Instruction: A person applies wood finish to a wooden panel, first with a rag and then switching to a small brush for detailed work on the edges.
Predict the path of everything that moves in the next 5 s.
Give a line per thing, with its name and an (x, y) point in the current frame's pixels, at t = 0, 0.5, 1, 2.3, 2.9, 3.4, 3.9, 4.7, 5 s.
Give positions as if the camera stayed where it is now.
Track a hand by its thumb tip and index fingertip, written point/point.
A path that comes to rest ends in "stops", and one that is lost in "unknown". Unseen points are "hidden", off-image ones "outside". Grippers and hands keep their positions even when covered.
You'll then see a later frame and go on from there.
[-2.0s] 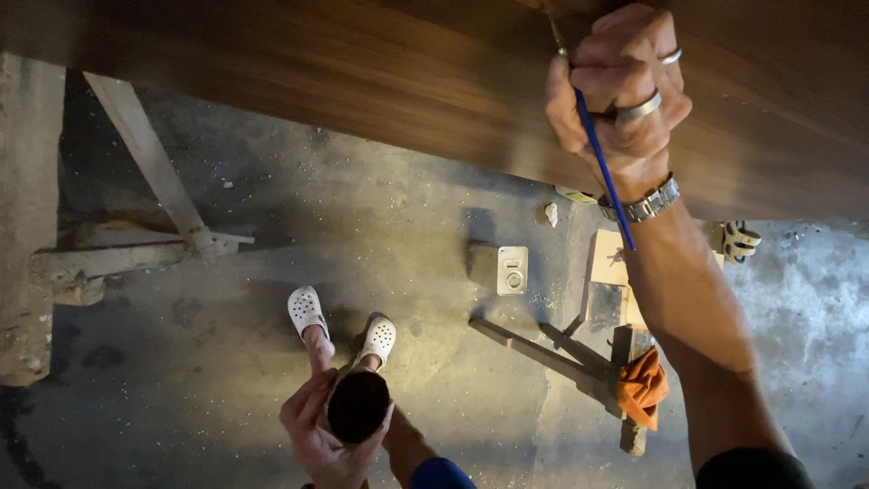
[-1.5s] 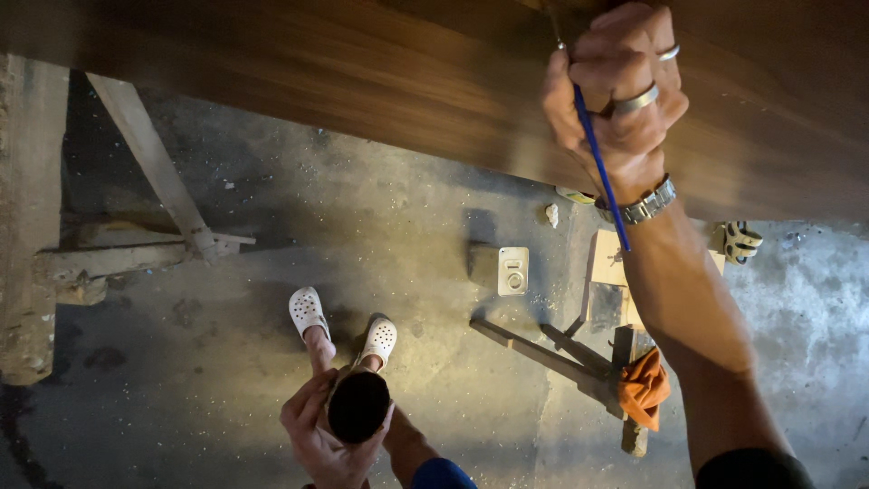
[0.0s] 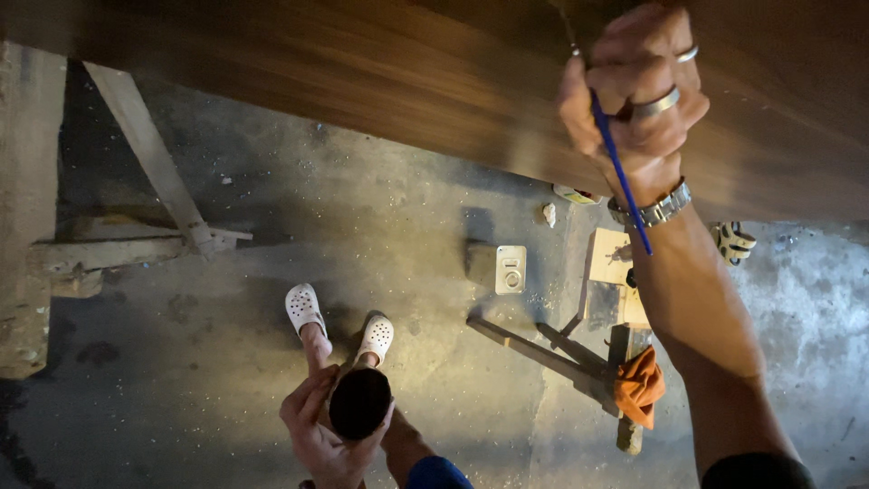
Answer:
thin blue paintbrush: (604, 132) (605, 136) (578, 102) (607, 303) (620, 102) (578, 148) (533, 170) (440, 167) (523, 257)
small can of brown wood stain: (358, 403) (357, 407) (355, 405) (304, 385) (4, 214) outside outside outside (43, 274)
left hand: (388, 405)/(324, 381) (388, 406)/(320, 382) (386, 406)/(317, 386) (351, 386)/(285, 351) (116, 264)/outside (69, 244)/outside (46, 263)/outside (50, 286)/outside (126, 331)/(54, 199)
right hand: (573, 43)/(603, 93) (574, 51)/(599, 82) (538, 28)/(569, 68) (637, 247)/(593, 222) (659, 112)/(671, 96) (639, 141)/(641, 142) (591, 157)/(618, 143) (411, 136)/(406, 140) (400, 389)/(398, 369)

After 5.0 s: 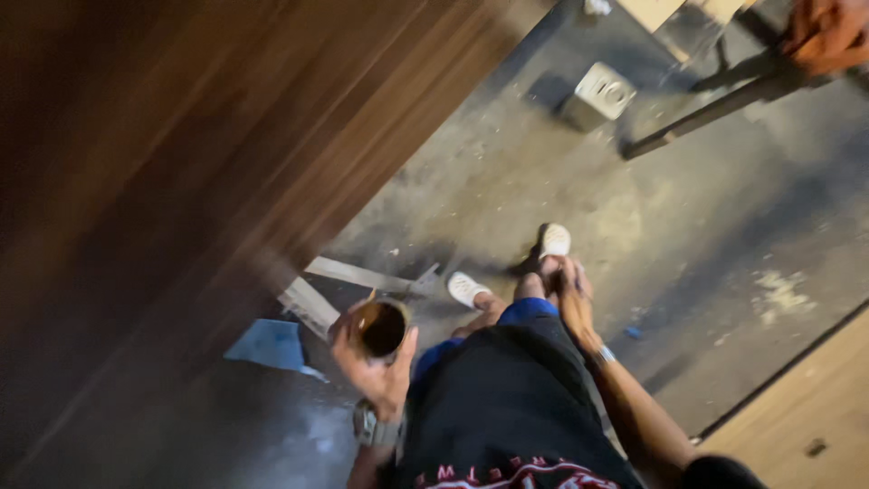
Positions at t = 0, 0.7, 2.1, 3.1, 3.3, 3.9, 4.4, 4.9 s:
thin blue paintbrush: (497, 161) outside outside outside outside outside hidden hidden
small can of brown wood stain: (379, 330) (571, 191) (627, 171) (627, 171) (639, 163) (557, 197) (524, 178) (465, 118)
left hand: (412, 327)/(359, 310) (605, 205)/(536, 176) (665, 160)/(583, 172) (661, 160)/(584, 178) (672, 157)/(593, 178) (600, 182)/(523, 201) (533, 177)/(498, 187) (501, 128)/(438, 107)
right hand: (560, 260)/(554, 252) (775, 189)/(778, 179) (851, 70)/outside (834, 45)/outside outside outside unknown

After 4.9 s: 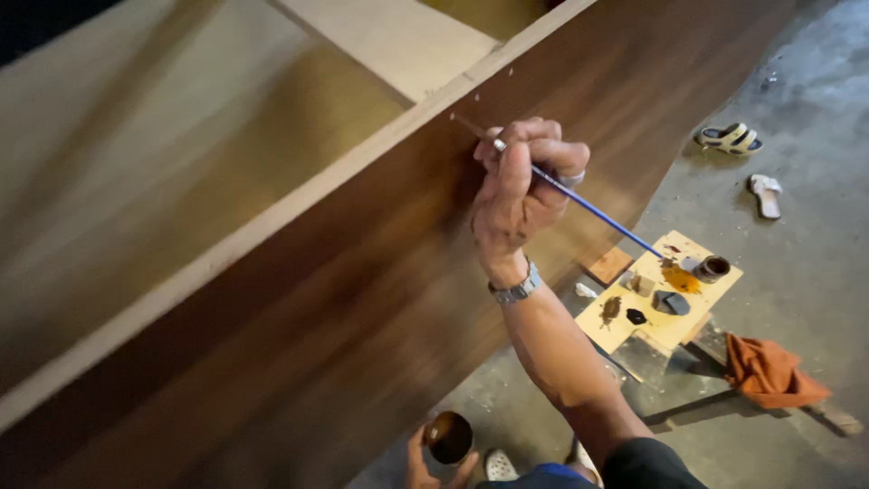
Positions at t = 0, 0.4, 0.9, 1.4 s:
small can of brown wood stain: (447, 437) (457, 415) stops
left hand: (475, 453)/(427, 423) (483, 435)/(441, 401) (479, 437)/(441, 396) (479, 441)/(437, 402)

